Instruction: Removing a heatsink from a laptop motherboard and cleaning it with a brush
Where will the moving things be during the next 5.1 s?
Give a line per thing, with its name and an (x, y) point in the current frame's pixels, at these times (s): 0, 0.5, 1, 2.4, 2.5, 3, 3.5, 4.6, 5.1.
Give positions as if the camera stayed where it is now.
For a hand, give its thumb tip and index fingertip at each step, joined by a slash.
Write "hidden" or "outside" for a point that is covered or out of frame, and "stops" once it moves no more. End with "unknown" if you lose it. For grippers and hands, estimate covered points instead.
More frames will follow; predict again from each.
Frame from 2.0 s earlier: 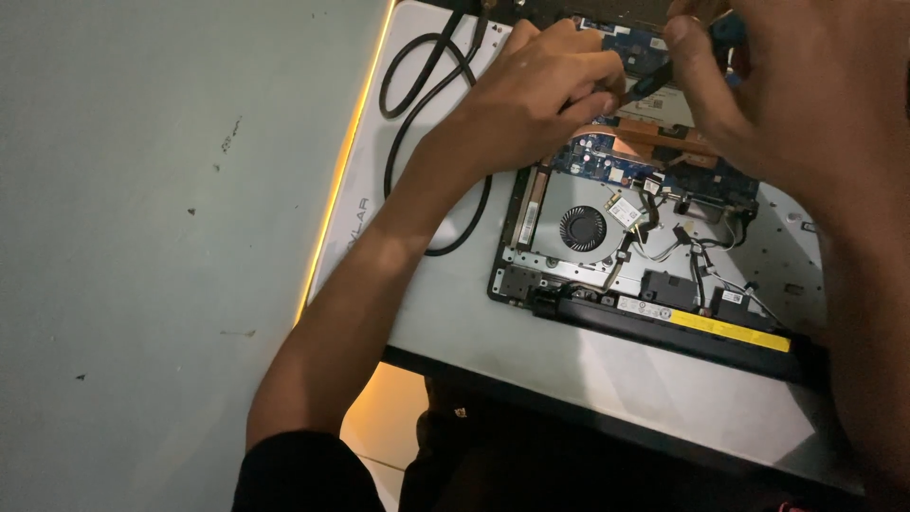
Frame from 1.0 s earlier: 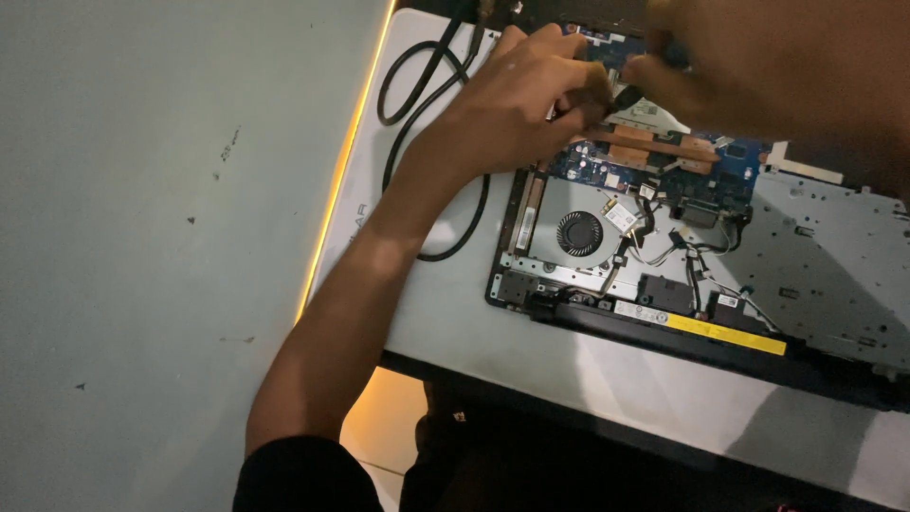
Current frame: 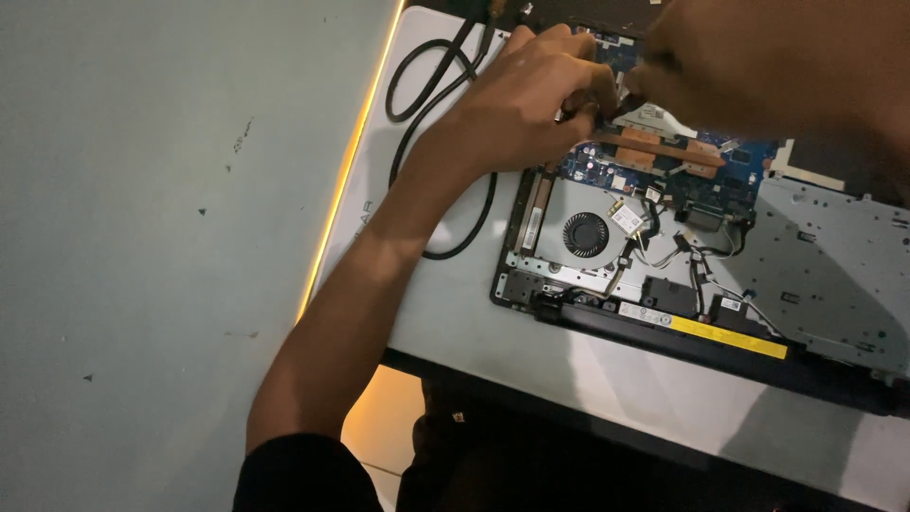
right hand: (623, 75)/(674, 92) (616, 84)/(678, 104) (622, 74)/(681, 96) (617, 79)/(685, 122) (628, 75)/(676, 122) (621, 77)/(659, 104) (619, 89)/(646, 91) (651, 87)/(690, 104) (647, 98)/(651, 96)

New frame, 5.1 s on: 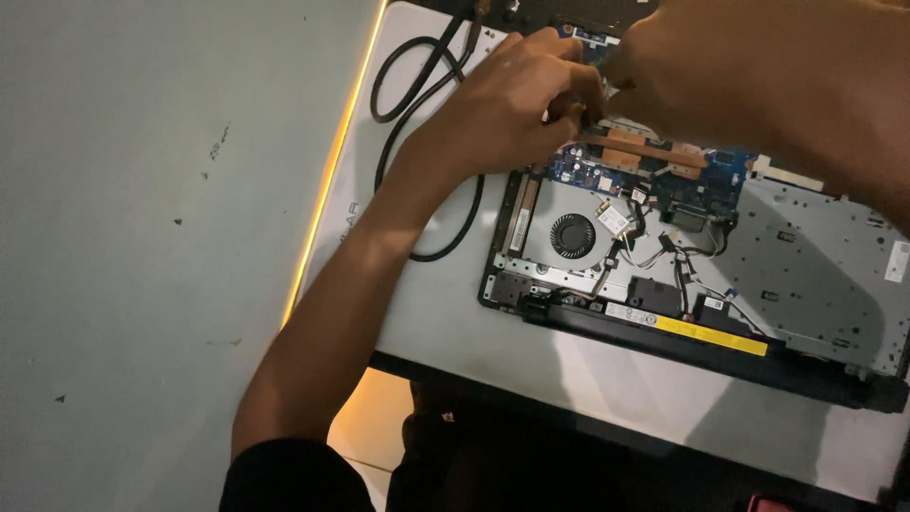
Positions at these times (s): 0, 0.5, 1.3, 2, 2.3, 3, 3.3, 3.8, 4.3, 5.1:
blue and black screwdriver: hidden hidden hidden hidden hidden (671, 57) (664, 68) (652, 69) (613, 111) (605, 112)
left hand: (573, 115)/(591, 121) (582, 115)/(584, 125) (572, 127)/(581, 131) (574, 139)/(576, 126) (581, 136)/(590, 111) (563, 115)/(562, 129) (570, 121)/(579, 127) (579, 127)/(583, 129) (571, 119)/(580, 128) (576, 121)/(586, 125)
right hand: (631, 99)/(635, 97) (616, 93)/(638, 105) (611, 108)/(619, 121) (612, 108)/(621, 110) (573, 112)/(602, 88) (630, 91)/(653, 70) (618, 100)/(650, 85) (622, 81)/(689, 98) (621, 82)/(682, 105) (603, 78)/(621, 93)

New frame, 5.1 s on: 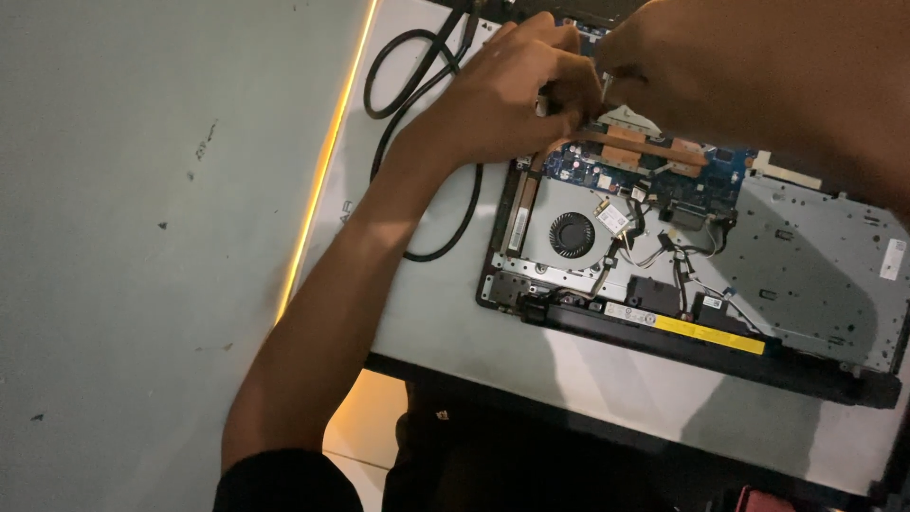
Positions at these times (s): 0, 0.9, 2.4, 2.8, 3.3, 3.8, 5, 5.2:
blue and black screwdriver: (604, 107) (616, 111) (639, 86) (633, 85) (631, 93) (642, 73) (632, 81) (647, 52)
left hand: (575, 116)/(586, 121) (573, 120)/(590, 121) (594, 102)/(604, 108) (590, 100)/(604, 108) (584, 102)/(608, 91) (577, 102)/(582, 97) (568, 105)/(598, 107) (573, 110)/(594, 104)
right hand: (604, 72)/(621, 88) (677, 105)/(678, 111) (648, 46)/(686, 30) (654, 56)/(671, 28) (640, 71)/(660, 65) (647, 26)/(688, 42) (626, 47)/(656, 37) (621, 63)/(616, 21)

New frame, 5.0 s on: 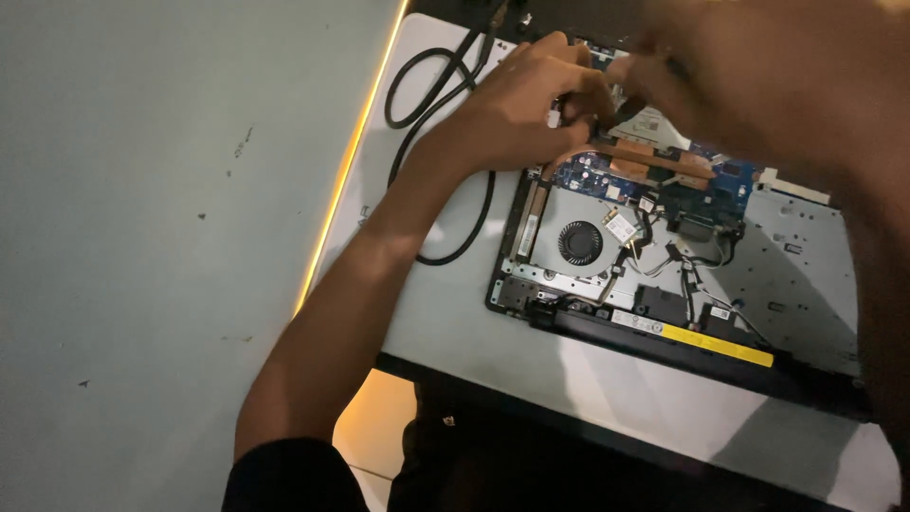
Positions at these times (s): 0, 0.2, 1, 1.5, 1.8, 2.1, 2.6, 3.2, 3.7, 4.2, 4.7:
blue and black screwdriver: (636, 102) (648, 76) (669, 68) (656, 77) (667, 68) (665, 71) (638, 104) (683, 65) (671, 71) (688, 67) (692, 77)
left hand: (575, 124)/(604, 127) (580, 129)/(600, 124) (578, 127)/(586, 130) (587, 128)/(600, 102) (577, 113)/(600, 106) (578, 110)/(603, 116) (605, 117)/(608, 124) (591, 116)/(605, 125) (587, 116)/(611, 123) (600, 122)/(613, 126) (623, 123)/(612, 130)
right hand: (629, 72)/(658, 63) (624, 86)/(619, 48) (634, 83)/(641, 49) (616, 89)/(639, 59) (607, 102)/(648, 38) (631, 103)/(649, 40) (635, 62)/(657, 37) (635, 69)/(676, 56) (652, 115)/(644, 41) (641, 83)/(669, 36) (668, 87)/(683, 39)

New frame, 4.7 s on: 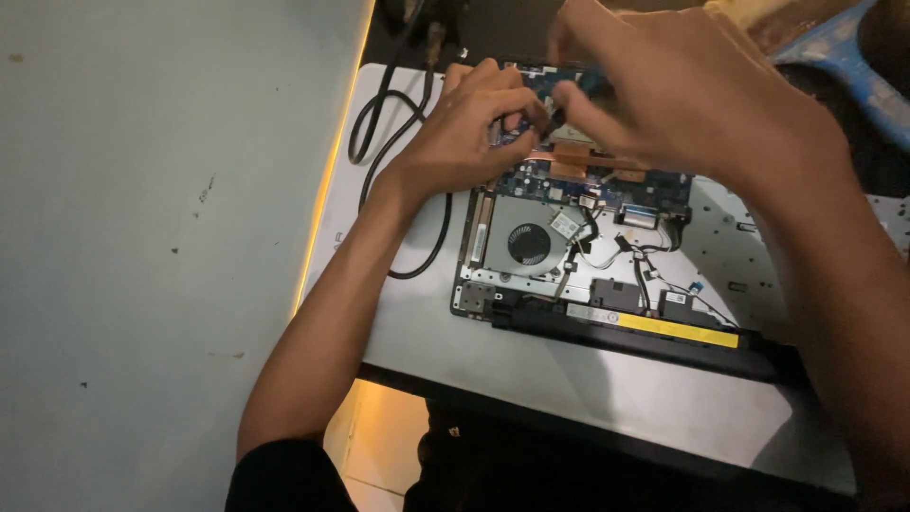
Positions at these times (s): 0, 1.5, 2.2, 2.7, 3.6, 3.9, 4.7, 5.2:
blue and black screwdriver: (586, 85) (566, 95) (550, 112) (563, 78) (571, 86) (698, 16) (662, 79) (627, 145)
left hand: (543, 133)/(540, 140) (528, 158)/(514, 157) (517, 135)/(534, 140) (519, 139)/(534, 136) (556, 192)/(560, 118) (558, 178)/(551, 146) (529, 124)/(531, 122) (544, 172)/(541, 136)
right hand: (566, 96)/(571, 55) (553, 92)/(568, 64) (550, 85)/(568, 74) (551, 92)/(560, 62) (567, 112)/(556, 71) (681, 46)/(690, 35) (641, 107)/(644, 106) (589, 180)/(602, 142)

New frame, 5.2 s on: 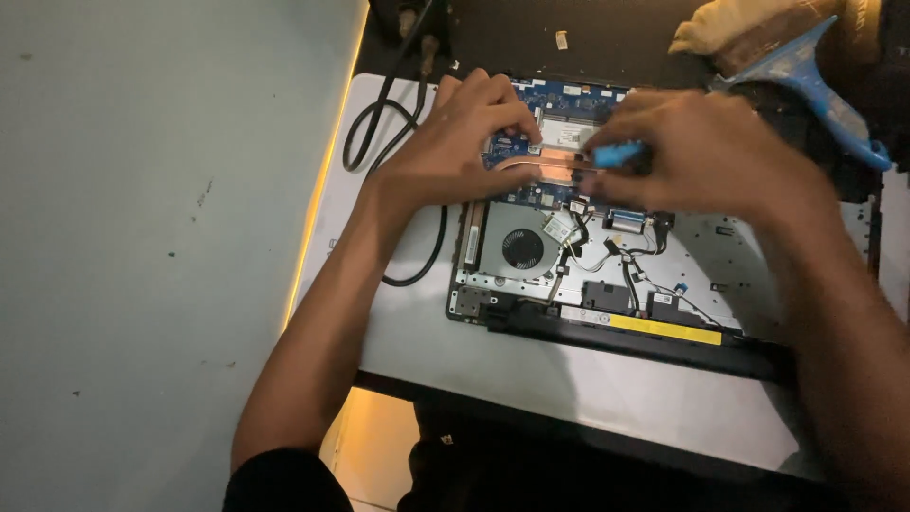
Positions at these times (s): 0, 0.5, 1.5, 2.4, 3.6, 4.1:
blue and black screwdriver: (617, 154) (614, 142) (794, 195) (796, 188) (729, 176) (726, 174)
copper heatsink with heat pipe: (556, 164) (556, 142) (702, 191) (679, 190) (665, 174) (665, 176)
left hand: (539, 179)/(535, 145) (547, 163)/(553, 123) (687, 164)/(717, 156) (689, 145)/(657, 180) (700, 132)/(712, 132) (694, 140)/(707, 139)
right hand: (583, 186)/(592, 151) (592, 179)/(600, 131) (743, 181)/(739, 183) (765, 165)/(748, 169) (751, 169)/(722, 167) (745, 168)/(718, 167)

